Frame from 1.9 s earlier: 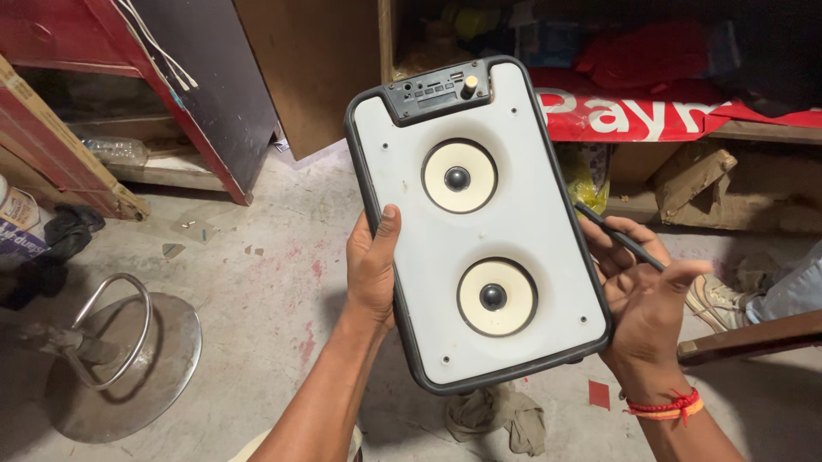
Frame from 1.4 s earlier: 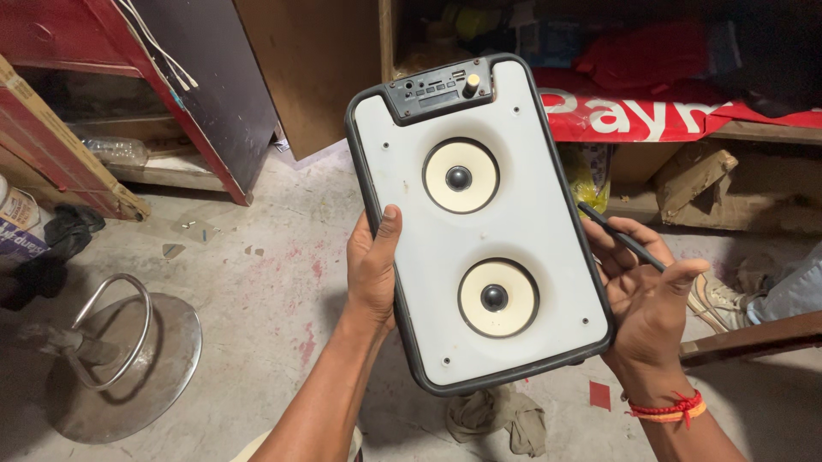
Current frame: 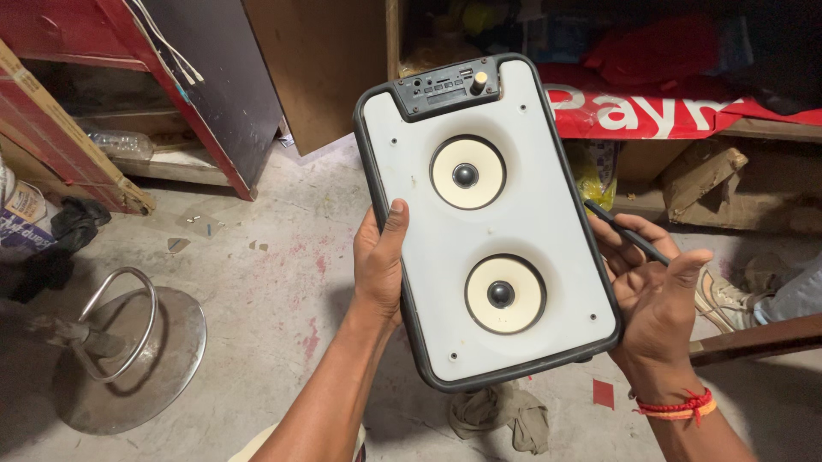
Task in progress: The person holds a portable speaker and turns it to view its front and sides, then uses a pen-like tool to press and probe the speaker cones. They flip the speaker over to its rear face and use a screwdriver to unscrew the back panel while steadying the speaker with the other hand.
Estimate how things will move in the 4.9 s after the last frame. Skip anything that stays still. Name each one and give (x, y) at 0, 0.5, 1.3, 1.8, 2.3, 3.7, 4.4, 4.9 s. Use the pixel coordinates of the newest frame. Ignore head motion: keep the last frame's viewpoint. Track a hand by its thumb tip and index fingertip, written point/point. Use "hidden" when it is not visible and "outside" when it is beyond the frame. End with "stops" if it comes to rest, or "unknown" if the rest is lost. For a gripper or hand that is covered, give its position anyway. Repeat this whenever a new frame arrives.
white and black portable speaker: (487, 226) (486, 237) (479, 241) (492, 256) (494, 261) (497, 245) (501, 233) (559, 208)
thin black screwdriver: (633, 237) (619, 238) (659, 246) (621, 254) (586, 261) (600, 252) (618, 240) (689, 227)
left hand: (400, 204)/(419, 195) (401, 202)/(421, 196) (413, 208)/(426, 209) (427, 213)/(442, 212) (436, 218)/(449, 217) (425, 219)/(436, 210) (378, 204)/(442, 209) (304, 198)/(405, 180)
right hand: (708, 253)/(623, 223) (688, 243)/(609, 224) (658, 229)/(637, 223) (573, 245)/(558, 251) (531, 283)/(555, 244) (522, 292)/(586, 227) (531, 284)/(597, 218) (574, 256)/(658, 204)

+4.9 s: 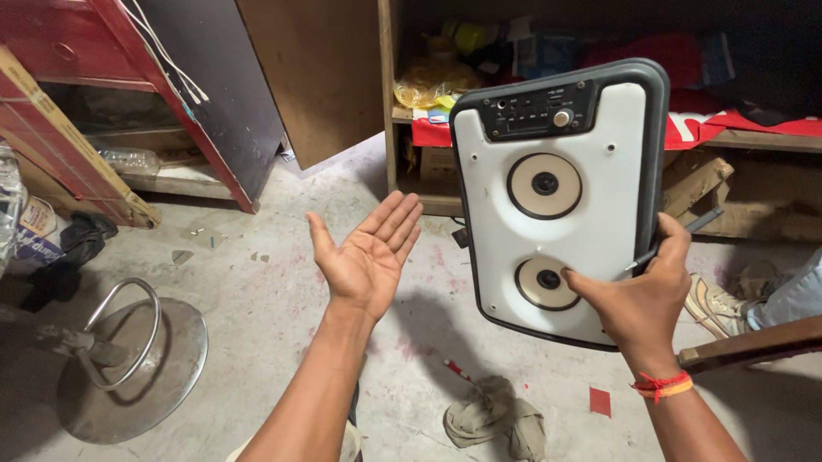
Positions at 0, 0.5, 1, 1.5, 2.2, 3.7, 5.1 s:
white and black portable speaker: (552, 218) (540, 222) (533, 224) (529, 224) (524, 226) (518, 229) (511, 245)
thin black screwdriver: (678, 236) (658, 235) (654, 235) (650, 236) (646, 235) (635, 238) (604, 261)
left hand: (304, 211)/(402, 193) (404, 224)/(408, 219) (392, 215)/(382, 262) (400, 224)/(395, 258) (311, 221)/(410, 217) (419, 237)/(409, 215) (465, 264)/(433, 241)
right hand: (568, 265)/(648, 214) (560, 268)/(632, 217) (556, 271)/(624, 217) (553, 273)/(621, 218) (550, 275)/(618, 217) (545, 279)/(606, 222) (535, 291)/(586, 231)

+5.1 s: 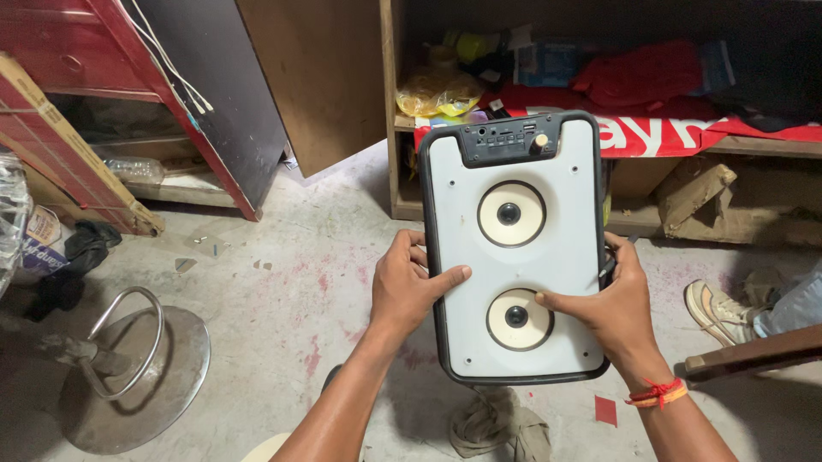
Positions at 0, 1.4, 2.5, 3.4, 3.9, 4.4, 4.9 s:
white and black portable speaker: (514, 252) (510, 256) (510, 259) (503, 278) stops
thin black screwdriver: (608, 267) (611, 258) (607, 260) (587, 275) stops
left hand: (468, 271)/(436, 248) (428, 233)/(418, 271) (460, 254)/(423, 269) (471, 261)/(428, 270) (466, 261)/(423, 269) stops
right hand: (538, 297)/(590, 237) (540, 301)/(590, 236) (539, 303)/(584, 240) (521, 298)/(556, 279) (519, 298)/(556, 276) (527, 293)/(561, 277) (526, 292)/(563, 275)

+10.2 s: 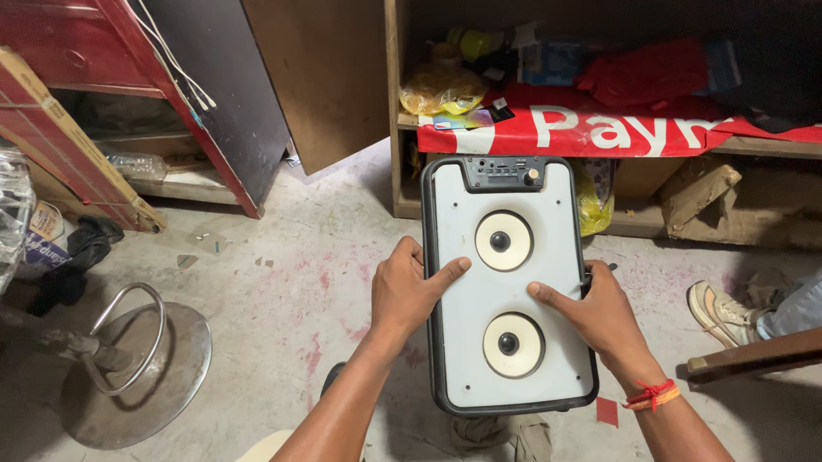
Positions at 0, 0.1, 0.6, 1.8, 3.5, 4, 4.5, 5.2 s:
white and black portable speaker: (507, 284) (507, 284) (507, 285) (545, 255) hidden hidden (459, 307) (461, 302)
thin black screwdriver: (596, 272) (596, 272) (596, 273) (661, 256) hidden hidden hidden hidden
left hand: (472, 264)/(429, 274) (470, 264)/(428, 276) (471, 265)/(426, 276) (509, 297)/(466, 277) outside outside outside outside
right hand: (532, 289)/(571, 276) (531, 289)/(571, 276) (531, 288)/(570, 277) (576, 257)/(631, 243) unknown

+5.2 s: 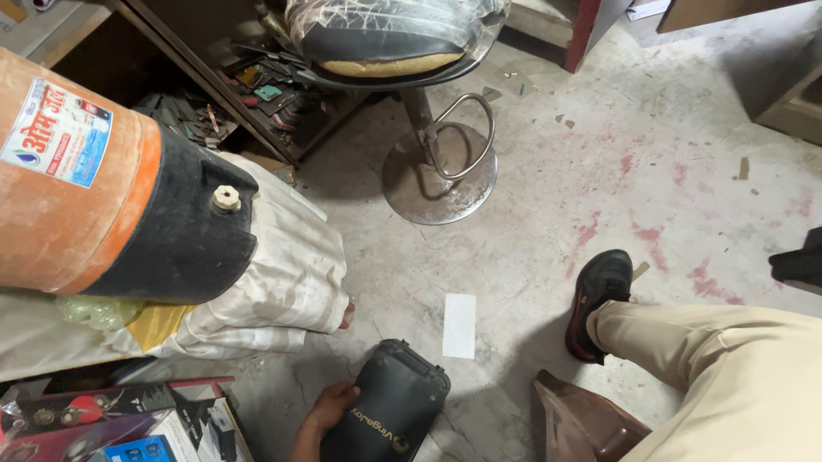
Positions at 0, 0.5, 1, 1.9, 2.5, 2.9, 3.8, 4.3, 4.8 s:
white and black portable speaker: (800, 262) outside outside (734, 315) (697, 313) (686, 309) (687, 307) (756, 299) (791, 321)
black mesh VingaJoy grille cover: (383, 421) (386, 310) (488, 167) (680, 224) (717, 278) (720, 286) (744, 312) (792, 290) outside
left hand: (373, 374)/(376, 377) (350, 267)/(357, 268) (426, 120)/(440, 132) (814, 166)/(793, 169) outside outside outside (610, 186)/(626, 217) (682, 226)/(752, 256)

